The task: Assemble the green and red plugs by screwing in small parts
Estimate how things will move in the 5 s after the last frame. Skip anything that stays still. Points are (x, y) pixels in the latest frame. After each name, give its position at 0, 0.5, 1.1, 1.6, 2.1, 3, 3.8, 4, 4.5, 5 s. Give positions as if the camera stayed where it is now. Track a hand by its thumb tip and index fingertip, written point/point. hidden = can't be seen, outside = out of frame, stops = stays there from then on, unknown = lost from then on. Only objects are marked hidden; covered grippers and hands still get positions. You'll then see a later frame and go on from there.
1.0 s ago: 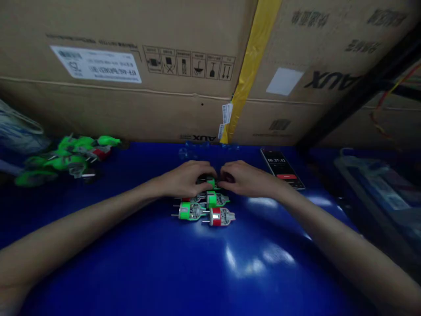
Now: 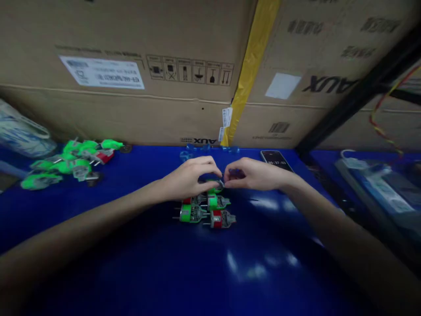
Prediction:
small red-handled screwdriver: hidden hidden hidden hidden hidden hidden (244, 160) (250, 155) (234, 175) (233, 175)
left hand: (219, 184)/(221, 180) (220, 183)/(219, 185) (220, 182)/(220, 185) (220, 183)/(220, 185) (221, 185)/(219, 187) (218, 182)/(220, 183) (218, 193)/(222, 192) (214, 201)/(216, 198) (214, 207)/(214, 203) (214, 206)/(213, 204)
right hand: (224, 187)/(228, 187) (224, 182)/(228, 186) (224, 184)/(226, 187) (230, 180)/(231, 182) (239, 189)/(236, 189) (240, 180)/(241, 184) (238, 165)/(234, 170) (242, 156)/(242, 162) (227, 172)/(228, 175) (228, 172)/(229, 175)

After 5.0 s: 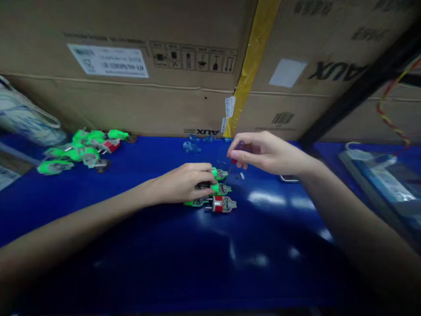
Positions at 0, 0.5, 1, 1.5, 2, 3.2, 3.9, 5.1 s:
small red-handled screwdriver: (234, 160) (235, 163) (237, 166) (241, 173) (242, 173) (243, 170) (243, 169) (235, 172)
right hand: (229, 156)/(230, 161) (229, 157)/(226, 157) (238, 159)/(230, 165) (246, 173)/(242, 179) (247, 169)/(241, 175) (246, 162)/(243, 172) (249, 165)/(240, 170) (237, 167)/(232, 169)

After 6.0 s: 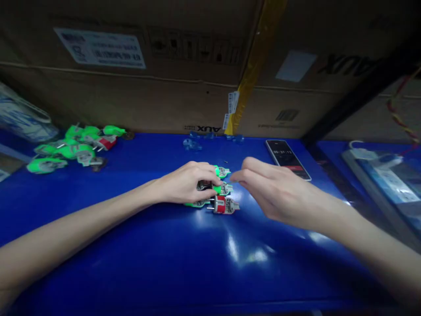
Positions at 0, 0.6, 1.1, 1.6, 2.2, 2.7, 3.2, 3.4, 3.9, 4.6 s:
small red-handled screwdriver: (232, 180) (231, 186) (243, 171) (244, 166) (242, 166) (248, 180) (248, 175) (249, 170) (246, 166) (244, 179)
right hand: (249, 182)/(234, 187) (254, 189)/(233, 195) (250, 167)/(243, 174) (243, 157)/(240, 164) (246, 161)/(236, 165) (257, 178)/(246, 178) (256, 171)/(246, 173) (249, 164)/(247, 172) (248, 163)/(237, 166) (254, 179)/(239, 179)

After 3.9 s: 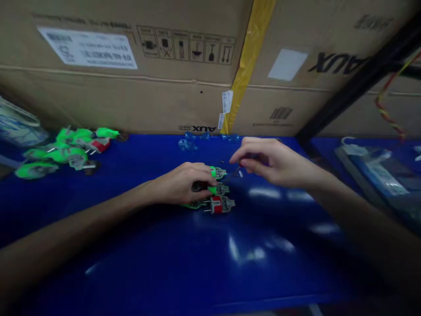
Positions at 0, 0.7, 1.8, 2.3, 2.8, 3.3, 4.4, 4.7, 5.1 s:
small red-handled screwdriver: (240, 165) (238, 178) (242, 164) (237, 176) (234, 161) (232, 162) (239, 177) (243, 168) (254, 167)
right hand: (242, 162)/(231, 166) (249, 177)/(233, 178) (240, 159)/(238, 167) (247, 169)/(235, 173) (230, 153)/(230, 161) (231, 158)/(223, 161) (248, 174)/(236, 176) (245, 169)/(239, 160) (239, 149)/(230, 149)

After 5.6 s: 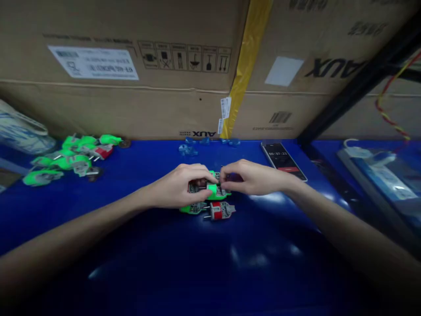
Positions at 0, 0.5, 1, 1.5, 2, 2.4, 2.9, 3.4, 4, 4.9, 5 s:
green plug: (216, 190) (216, 182) (218, 185) (215, 179) (213, 181) (217, 184) (214, 182) (218, 184) stops
left hand: (211, 191)/(218, 186) (213, 174)/(215, 175) (215, 179)/(218, 177) (213, 172)/(213, 172) (212, 169)/(213, 173) (212, 180)/(219, 177) (212, 174)/(213, 172) (212, 183)/(218, 181) (213, 185)/(217, 183) (213, 181)/(213, 180) (213, 182)/(213, 182)
right hand: (223, 187)/(225, 192) (221, 184)/(226, 184) (222, 185)/(228, 187) (221, 178)/(226, 182) (220, 179)/(224, 181) (220, 181)/(226, 185) (221, 181)/(228, 187) (223, 179)/(228, 184) (221, 182)/(226, 185) stops

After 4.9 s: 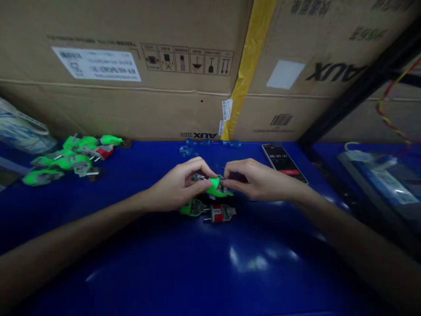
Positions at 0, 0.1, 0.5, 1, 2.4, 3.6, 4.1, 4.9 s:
small red-handled screwdriver: hidden hidden hidden hidden hidden hidden (239, 170) (232, 178)
left hand: (214, 183)/(214, 182) (214, 184)/(214, 184) (215, 186)/(216, 186) (215, 187)/(216, 186) (213, 187)/(215, 187) (211, 196)/(215, 194) (213, 199)/(216, 198) (213, 199)/(215, 200)
right hand: (222, 184)/(229, 189) (224, 186)/(228, 190) (223, 185)/(230, 191) (224, 184)/(231, 191) (225, 184)/(228, 188) (234, 180)/(233, 183) (234, 165)/(235, 172) (229, 177)/(230, 180)

